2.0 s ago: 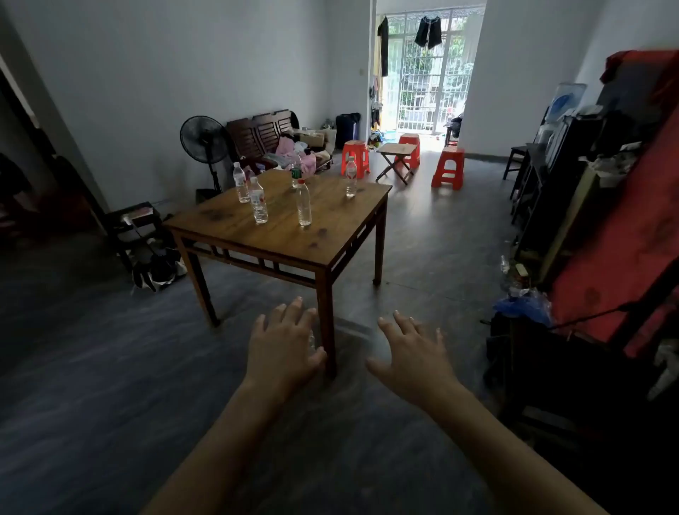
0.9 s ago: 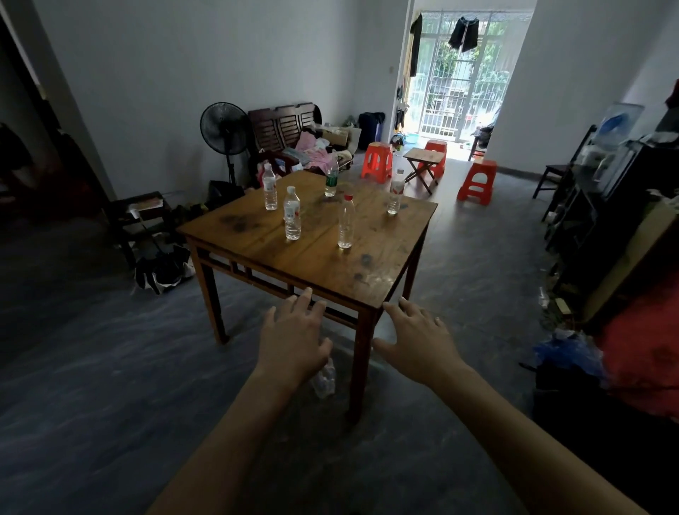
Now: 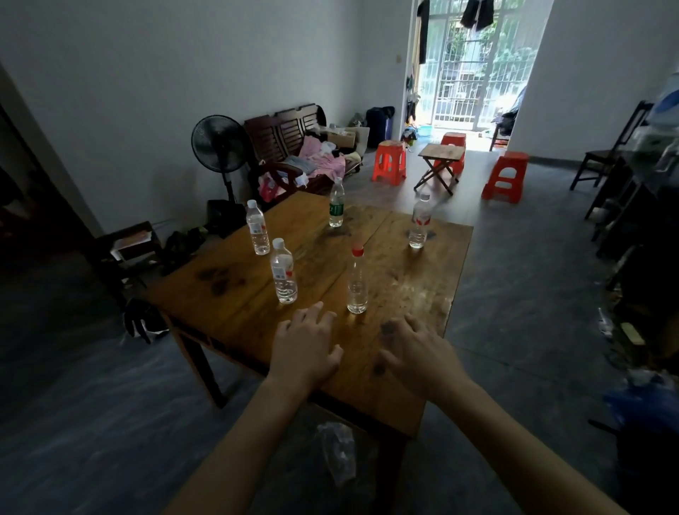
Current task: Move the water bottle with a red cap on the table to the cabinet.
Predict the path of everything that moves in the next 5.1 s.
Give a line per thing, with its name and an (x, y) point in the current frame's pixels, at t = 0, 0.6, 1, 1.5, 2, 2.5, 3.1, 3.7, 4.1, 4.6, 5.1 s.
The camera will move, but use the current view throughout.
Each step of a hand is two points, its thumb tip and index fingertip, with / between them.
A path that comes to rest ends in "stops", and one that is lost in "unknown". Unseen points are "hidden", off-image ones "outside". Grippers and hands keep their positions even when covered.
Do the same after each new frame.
clear bottle with red cap: (358, 282) (358, 282) (358, 282) (361, 281) (368, 253) (388, 250) (464, 251) (663, 301) outside outside outside
left hand: (343, 341)/(336, 307) (343, 283)/(340, 265) (352, 284)/(345, 263) (365, 283)/(359, 264) (374, 253)/(369, 235) (392, 253)/(394, 227) (468, 256)/(474, 227) outside outside outside outside
right hand: (376, 350)/(388, 320) (364, 290)/(381, 270) (364, 285)/(381, 268) (373, 291)/(389, 276) (381, 290)/(375, 296) (403, 288)/(386, 290) (479, 305)/(452, 301) outside/(620, 363) outside outside/(663, 295) outside/(654, 261)

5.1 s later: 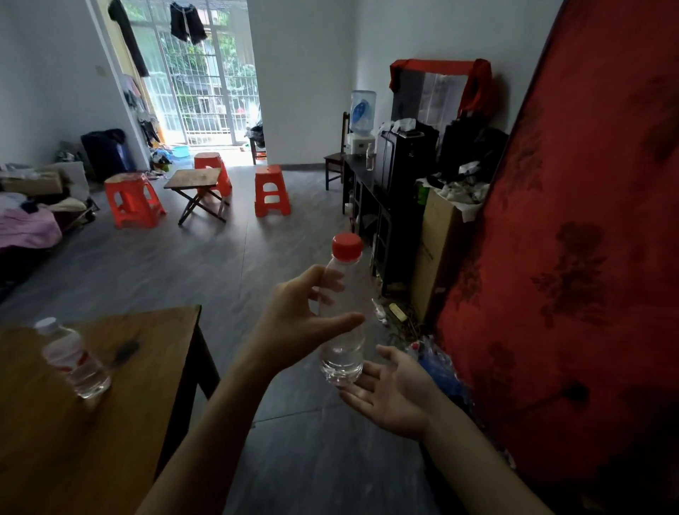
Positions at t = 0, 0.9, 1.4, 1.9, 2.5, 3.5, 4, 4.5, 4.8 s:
clear bottle with red cap: (344, 310) (360, 202) (325, 174) (315, 160) (319, 135) (284, 121) (289, 113) (279, 112) (277, 107)
left hand: (359, 320)/(344, 279) (369, 205)/(356, 190) (333, 174)/(323, 164) (321, 159)/(314, 151) (323, 136)/(317, 129) (288, 122)/(284, 117) (293, 113)/(289, 109) (281, 112)/(279, 108) (279, 107)/(277, 105)
right hand: (374, 351)/(345, 368) (376, 233)/(358, 248) (342, 199)/(327, 214) (332, 180)/(318, 194) (331, 154)/(320, 165) (295, 137)/(285, 145) (298, 127)/(290, 134) (287, 125)/(280, 131) (287, 119)/(280, 125)

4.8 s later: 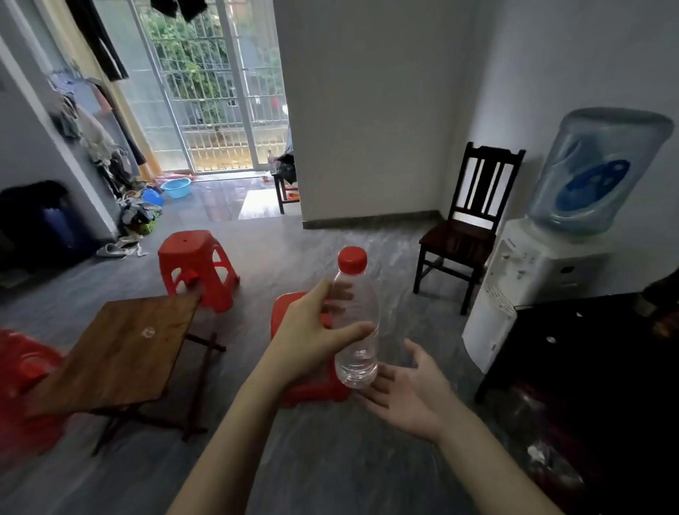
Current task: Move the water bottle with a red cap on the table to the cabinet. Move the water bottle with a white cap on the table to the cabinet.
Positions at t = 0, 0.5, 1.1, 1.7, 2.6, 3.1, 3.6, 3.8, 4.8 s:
clear bottle with red cap: (354, 317) (438, 249) (533, 214) (619, 236) outside outside outside outside outside
left hand: (370, 328)/(354, 290) (449, 257)/(443, 231) (537, 227)/(545, 205) (618, 247)/(639, 236) outside outside outside outside outside
right hand: (399, 341)/(360, 369) (464, 288)/(427, 305) (551, 262)/(509, 269) (630, 297)/(580, 292) outside/(660, 316) outside/(673, 360) outside outside outside

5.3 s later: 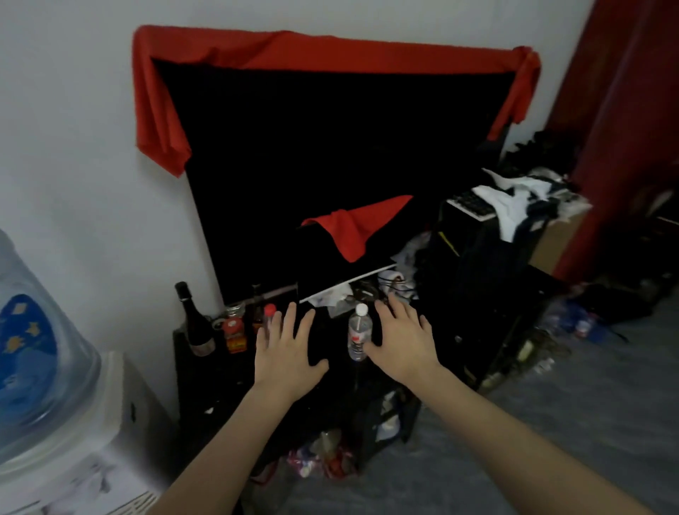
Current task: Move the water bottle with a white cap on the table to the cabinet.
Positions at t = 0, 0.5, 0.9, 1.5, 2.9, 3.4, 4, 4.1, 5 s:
left hand: (329, 355)/(309, 304) (526, 382)/(517, 317) outside outside outside outside outside outside outside
right hand: (363, 339)/(376, 298) (575, 384)/(602, 337) outside outside outside outside outside outside outside

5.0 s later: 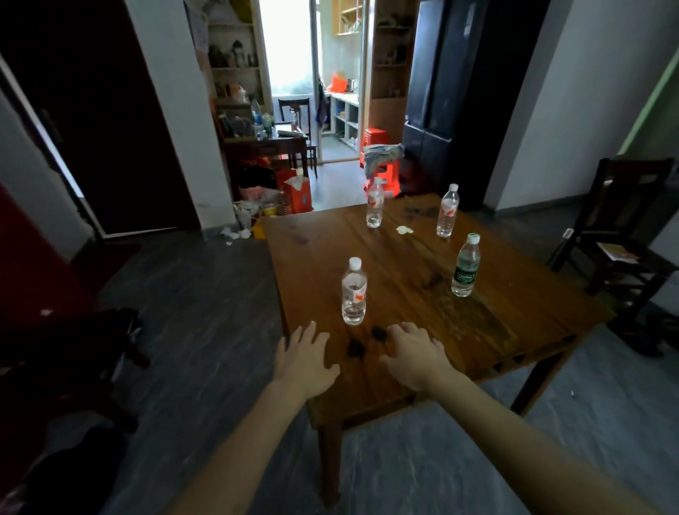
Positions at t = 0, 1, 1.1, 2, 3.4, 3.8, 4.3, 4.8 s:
white-capped bottle with red label: (354, 292) (354, 292) (354, 292) (342, 245) (274, 269) (232, 368) outside hidden
left hand: (340, 360)/(329, 328) (338, 311)/(330, 284) (341, 312)/(332, 285) (350, 246)/(338, 232) (282, 274)/(263, 255) (247, 364)/(207, 354) outside unknown
right hand: (379, 355)/(388, 326) (374, 289)/(377, 276) (371, 290)/(374, 276) (366, 271)/(355, 283) (291, 285)/(280, 317) (235, 370)/(240, 420) outside unknown

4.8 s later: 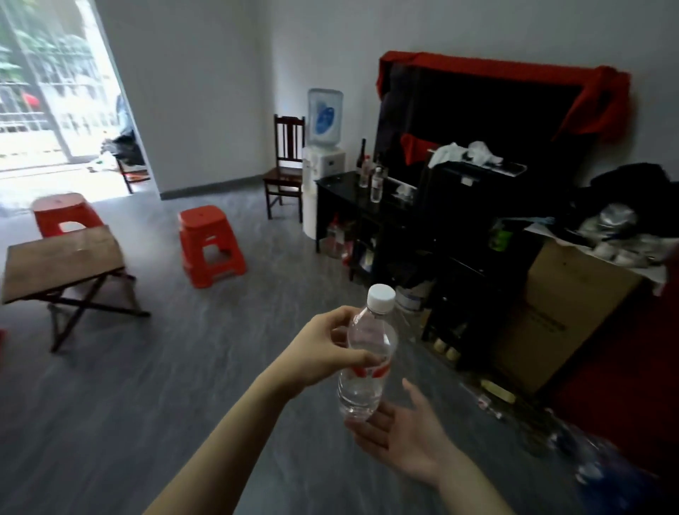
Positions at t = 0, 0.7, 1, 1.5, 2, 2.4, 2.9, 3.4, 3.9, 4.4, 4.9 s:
white-capped bottle with red label: (368, 354) (373, 306) (349, 276) (320, 202) (333, 170) (331, 153) (317, 136) (319, 138) (335, 138) (339, 143) (339, 150)
left hand: (376, 362)/(374, 325) (386, 307)/(372, 281) (355, 277)/(349, 256) (324, 200)/(321, 187) (336, 168)/(334, 159) (334, 152)/(331, 144) (319, 135)/(317, 129) (320, 137)/(319, 132) (336, 136)/(336, 132) (339, 141)/(342, 138) (337, 148)/(343, 146)
right hand: (399, 379)/(361, 403) (390, 333)/(362, 357) (369, 302)/(347, 325) (340, 231)/(321, 248) (348, 196)/(334, 210) (343, 175)/(331, 188) (326, 155)/(316, 165) (327, 153)/(317, 162) (342, 152)/(331, 159) (345, 159)/(334, 163) (345, 166)/(333, 167)

